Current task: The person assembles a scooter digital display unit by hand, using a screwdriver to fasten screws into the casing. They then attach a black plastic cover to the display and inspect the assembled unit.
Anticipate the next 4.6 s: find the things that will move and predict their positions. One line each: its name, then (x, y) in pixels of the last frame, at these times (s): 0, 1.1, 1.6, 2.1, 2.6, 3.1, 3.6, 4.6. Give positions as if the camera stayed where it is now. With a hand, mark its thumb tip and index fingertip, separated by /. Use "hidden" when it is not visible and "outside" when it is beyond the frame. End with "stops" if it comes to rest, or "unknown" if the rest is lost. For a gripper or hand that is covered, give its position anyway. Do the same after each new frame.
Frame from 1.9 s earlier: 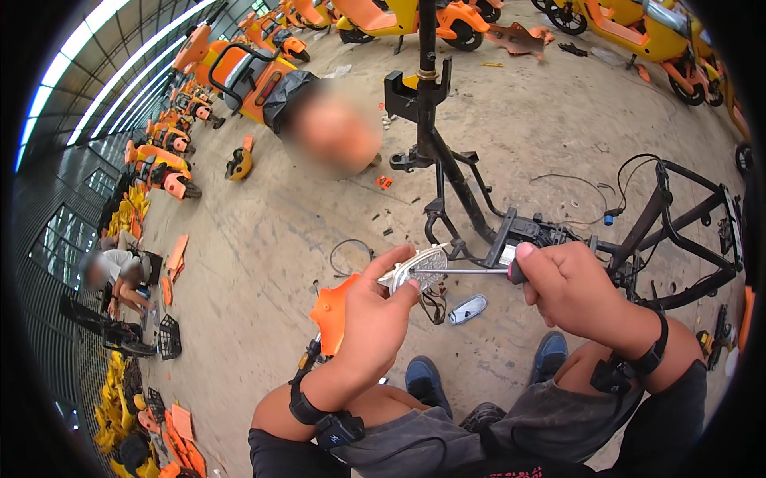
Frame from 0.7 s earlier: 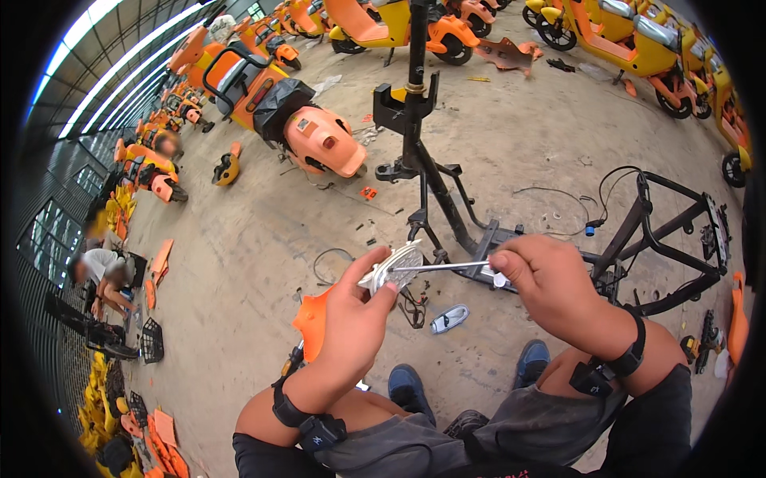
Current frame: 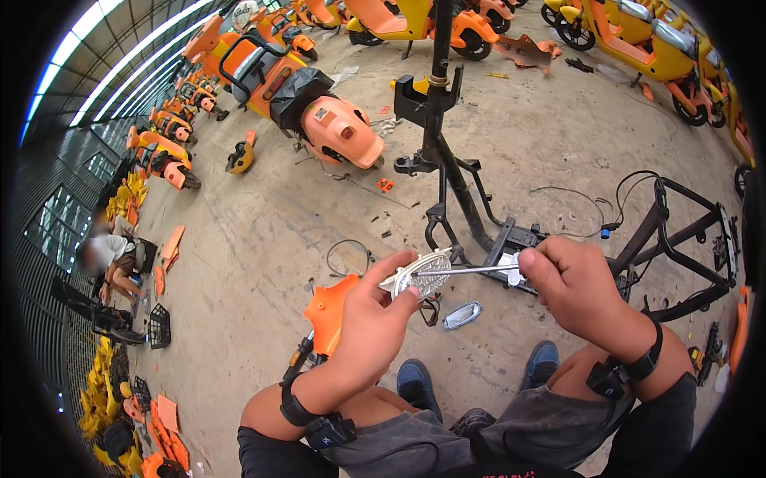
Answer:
right hand: (519, 260)/(531, 268) (525, 249)/(530, 272) (522, 264)/(524, 235) (523, 247)/(529, 253) (523, 260)/(524, 240) (521, 254)/(523, 251) (518, 263)/(520, 240) (518, 265)/(525, 254)

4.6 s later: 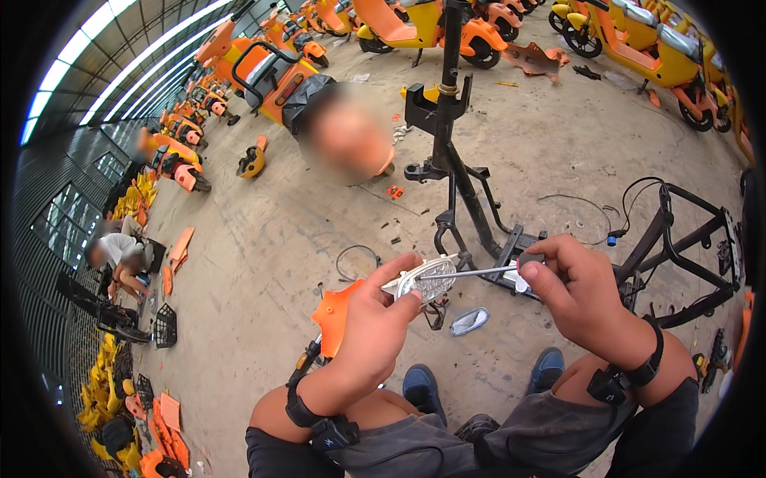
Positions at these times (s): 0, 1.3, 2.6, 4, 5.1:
white oval display casing: (427, 278) (425, 270) (436, 265) (432, 253) (334, 311)
screwdriver with red and black handle: (493, 270) (493, 270) (511, 256) (632, 213) (542, 303)
left hand: (418, 293)/(414, 258) (415, 285)/(404, 251) (433, 279)/(431, 246) (431, 263)/(408, 227) (284, 278)/(300, 252)
right hand: (523, 269)/(531, 260) (520, 268)/(525, 261) (543, 266)/(548, 244) (680, 126)/(656, 150) (512, 285)/(521, 269)

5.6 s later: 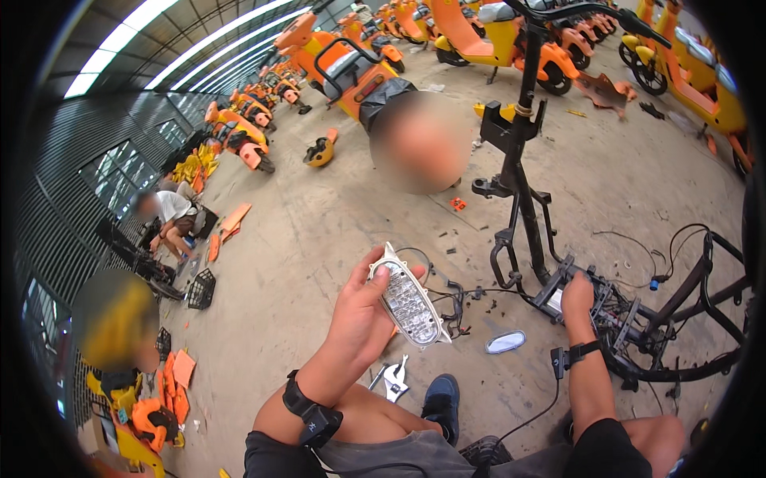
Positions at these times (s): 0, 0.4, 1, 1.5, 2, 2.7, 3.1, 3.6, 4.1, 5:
white oval display casing: (408, 300) (430, 295) (448, 301) (450, 301) (450, 303) (461, 307) stops
black oval display cover with digits: (548, 297) (495, 288) (480, 317) (481, 315) (472, 314) (468, 313) stops
left hand: (379, 265)/(388, 249) (400, 264)/(410, 249) (425, 263)/(448, 253) (428, 267)/(449, 251) (432, 266)/(452, 252) (440, 268)/(455, 255) (439, 270)/(455, 253) (440, 271)/(457, 255) stops
right hand: (571, 280)/(574, 277) (497, 288)/(496, 281) (482, 315)/(480, 311) (486, 312)/(485, 306) (482, 312)/(479, 306) (475, 317)/(481, 311) stops

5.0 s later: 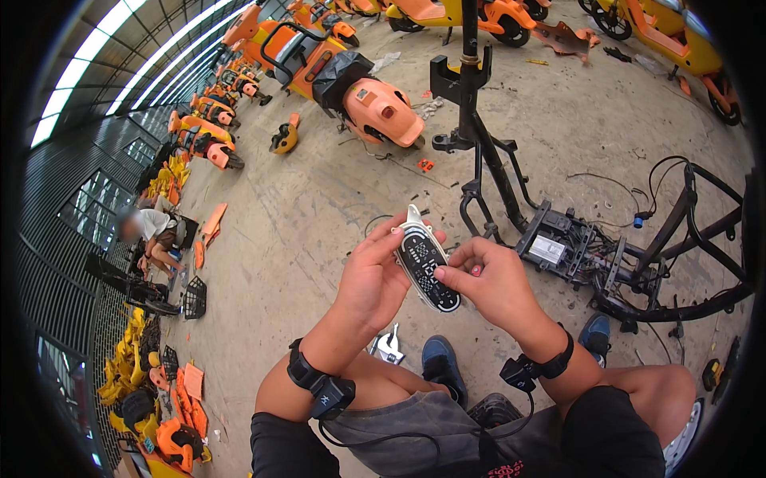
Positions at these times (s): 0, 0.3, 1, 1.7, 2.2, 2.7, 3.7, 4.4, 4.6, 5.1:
white oval display casing: (424, 263) (424, 263) (425, 264) (424, 271) (434, 269) (455, 237) (421, 273) (432, 276) (432, 293) (447, 305)
screwdriver with red and black handle: (475, 270) (475, 271) (473, 272) (471, 272) (481, 314) (467, 311) (513, 270) (522, 293) (523, 286) (514, 281)
black oval display cover with digits: (430, 271) (430, 272) (430, 272) (425, 274) (434, 267) (465, 233) (426, 278) (443, 320) (466, 342) (454, 325)
left hand: (398, 227)/(417, 213) (397, 227)/(417, 213) (399, 228)/(418, 214) (395, 230)/(415, 220) (394, 223)/(419, 229) (455, 307)/(420, 209) (396, 240)/(439, 210) (412, 259)/(454, 228) (417, 260)/(459, 237) (439, 308)/(479, 268)
right hand: (438, 274)/(453, 268) (438, 275)/(453, 268) (436, 277)/(452, 270) (434, 276)/(453, 260) (441, 253)/(431, 256) (475, 238)/(460, 245) (470, 275)/(476, 252) (474, 295)/(473, 278) (479, 302)/(481, 281) (469, 291)/(478, 272)

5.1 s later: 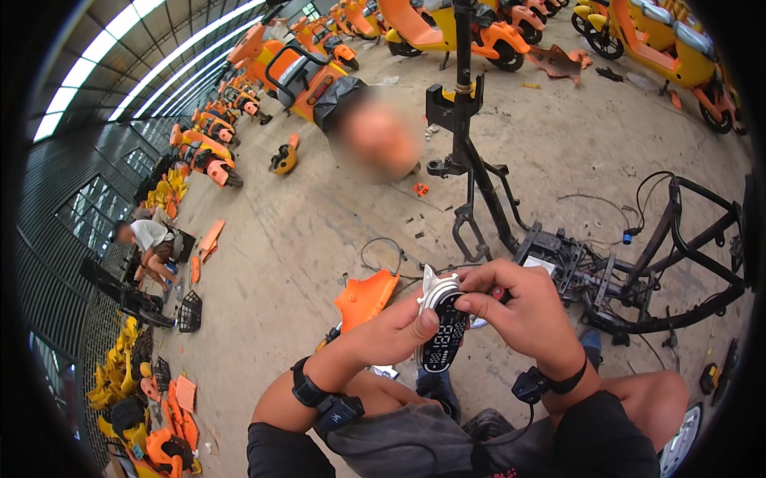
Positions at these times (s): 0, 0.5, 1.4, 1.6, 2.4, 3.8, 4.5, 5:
screwdriver with red and black handle: (499, 294) (497, 294) (498, 296) (498, 297) (496, 298) (494, 312) (498, 283) (486, 287)
left hand: (430, 318)/(468, 284) (427, 318)/(467, 281) (419, 312)/(466, 285) (438, 331)/(469, 287) (458, 333)/(474, 289) (451, 331)/(469, 316) (448, 323)/(468, 314) (454, 323)/(478, 308)
right hand: (458, 303)/(466, 287) (457, 308)/(464, 295) (456, 305)/(462, 293) (456, 307)/(462, 295) (455, 307)/(463, 295) (454, 311)/(468, 304) (460, 277)/(469, 278) (440, 300)/(446, 286)

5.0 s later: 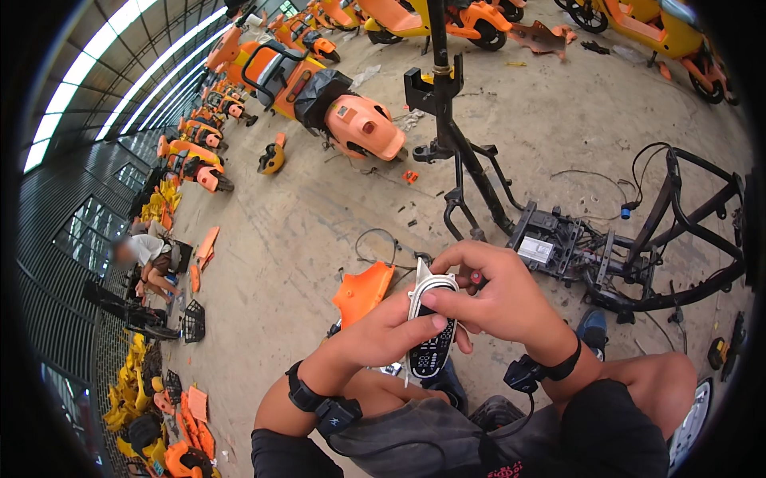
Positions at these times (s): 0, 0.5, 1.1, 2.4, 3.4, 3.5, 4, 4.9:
white oval display casing: (431, 327) (429, 328) (419, 313) (426, 308) (403, 293) (400, 289) (405, 292) (424, 307)
screwdriver with red and black handle: (475, 278) (470, 273) (464, 268) (445, 261) hidden hidden hidden (463, 287)
black oval display cover with digits: (431, 335) (430, 330) (420, 314) (430, 309) (405, 293) (401, 290) (408, 295) (428, 317)
left hand: (445, 319)/(470, 300) (443, 315)/(465, 298) (391, 253)/(451, 272) (385, 245)/(452, 258) (364, 237)/(427, 249) (361, 235)/(424, 244) (367, 239)/(430, 240) (452, 325)/(458, 314)
right hand: (426, 297)/(434, 280) (443, 247)/(436, 268) (419, 279)/(431, 250) (417, 286)/(437, 226) (403, 342)/(403, 266) (403, 344)/(402, 267) (420, 294)/(429, 241) (430, 300)/(419, 283)

